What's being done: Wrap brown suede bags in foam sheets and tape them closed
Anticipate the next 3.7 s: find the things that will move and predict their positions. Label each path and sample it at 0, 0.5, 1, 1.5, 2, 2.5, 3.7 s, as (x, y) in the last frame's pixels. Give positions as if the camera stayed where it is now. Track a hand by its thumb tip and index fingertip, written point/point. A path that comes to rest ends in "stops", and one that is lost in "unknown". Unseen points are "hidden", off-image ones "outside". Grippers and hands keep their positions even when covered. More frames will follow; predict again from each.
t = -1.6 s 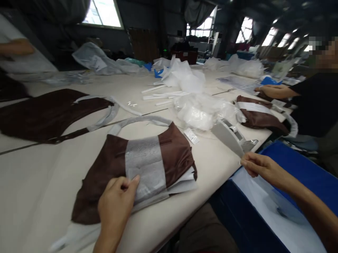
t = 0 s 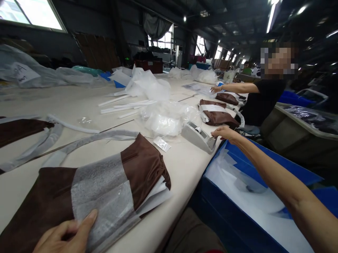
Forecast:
brown suede bag with foam band: hidden hidden (89, 208) (98, 208) (100, 208) (97, 206) (85, 215)
piece of clear tape: hidden (213, 138) (221, 148) (102, 226) (86, 213) hidden hidden
right hand: (210, 133)/(213, 136) (211, 134)/(213, 135) (219, 148)/(226, 152) (114, 228)/(129, 226) (93, 210)/(97, 207) (95, 228)/(94, 209) (164, 199)/(153, 193)

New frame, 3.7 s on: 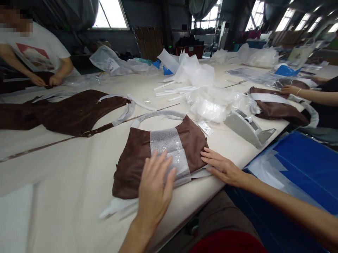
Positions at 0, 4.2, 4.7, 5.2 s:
brown suede bag with zipper: (79, 112) (79, 112) (78, 116) (102, 125)
left hand: (173, 172)/(174, 159) (105, 152)/(111, 148) (107, 128)/(101, 125) (144, 101)/(141, 109)
right hand: (211, 169)/(202, 161) (167, 145)/(161, 145) unknown

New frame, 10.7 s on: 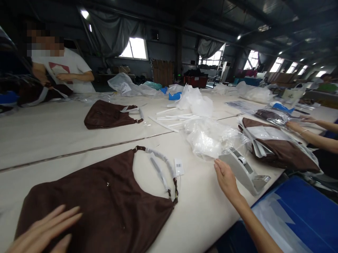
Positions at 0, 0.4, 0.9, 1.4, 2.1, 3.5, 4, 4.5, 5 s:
brown suede bag with zipper: (100, 207) (88, 229) (95, 228) (94, 232) (88, 225) (99, 232) (97, 232) (93, 242) (93, 242)
small white foam sheet: hidden hidden (224, 157) (204, 179) (180, 191) (178, 194) (171, 198) (173, 199) (170, 202)
right hand: (215, 165)/(212, 161) (212, 155)/(210, 151) (230, 159)/(227, 154) (210, 167)/(209, 169) (177, 181)/(173, 182) (185, 191)/(179, 182) (182, 197)/(178, 202) (171, 198)/(175, 193) (176, 204)/(171, 200)

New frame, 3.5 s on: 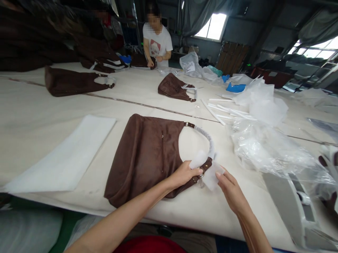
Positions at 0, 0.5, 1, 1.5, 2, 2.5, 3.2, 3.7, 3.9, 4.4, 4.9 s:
brown suede bag with zipper: (151, 156) (151, 155) (149, 158) (149, 158) (150, 155) (149, 157) (150, 150) (168, 133) (169, 133) (171, 135) (154, 143)
small white foam sheet: (208, 171) (202, 169) (202, 172) (199, 172) (202, 180) (199, 180) (197, 176) stops
left hand: (205, 172)/(204, 172) (205, 177)/(203, 179) (201, 171)/(203, 180) (204, 179)/(204, 181) (199, 181)/(199, 176) (200, 176)/(197, 180) (201, 179)/(197, 183) (203, 180)/(197, 182) stops
right hand: (216, 173)/(212, 163) (210, 175)/(206, 176) (202, 170)/(205, 168) (205, 176)/(200, 171) (210, 178)/(202, 179) (209, 170)/(203, 170) (210, 160)/(205, 167) (335, 215)/(334, 222) (328, 216)/(335, 232) outside outside

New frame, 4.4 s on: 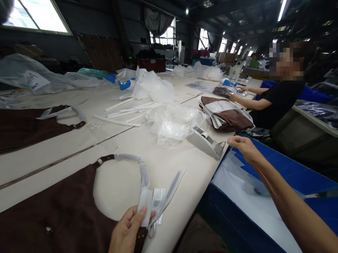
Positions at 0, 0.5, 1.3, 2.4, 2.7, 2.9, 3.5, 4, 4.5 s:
brown suede bag with zipper: (50, 223) outside outside outside outside outside outside outside outside
small white foam sheet: (145, 206) (146, 206) (147, 209) (148, 212) (150, 211) (151, 210) (160, 204) stops
piece of clear tape: (226, 143) (228, 162) (143, 208) hidden hidden hidden hidden hidden hidden
left hand: (148, 208)/(149, 212) (145, 209)/(146, 215) (141, 213)/(146, 218) (134, 215)/(140, 208) (136, 216)/(141, 208) (134, 219)/(140, 203) (81, 198)/(88, 193) (96, 170)/(94, 172) (91, 180)/(95, 175)
right hand: (227, 141)/(229, 144) (226, 159)/(230, 163) (142, 207)/(153, 208) (132, 212)/(136, 208) (140, 213)/(136, 220) (137, 213)/(140, 222) (162, 174)/(167, 183) (154, 169)/(155, 172) (144, 143)/(145, 143)

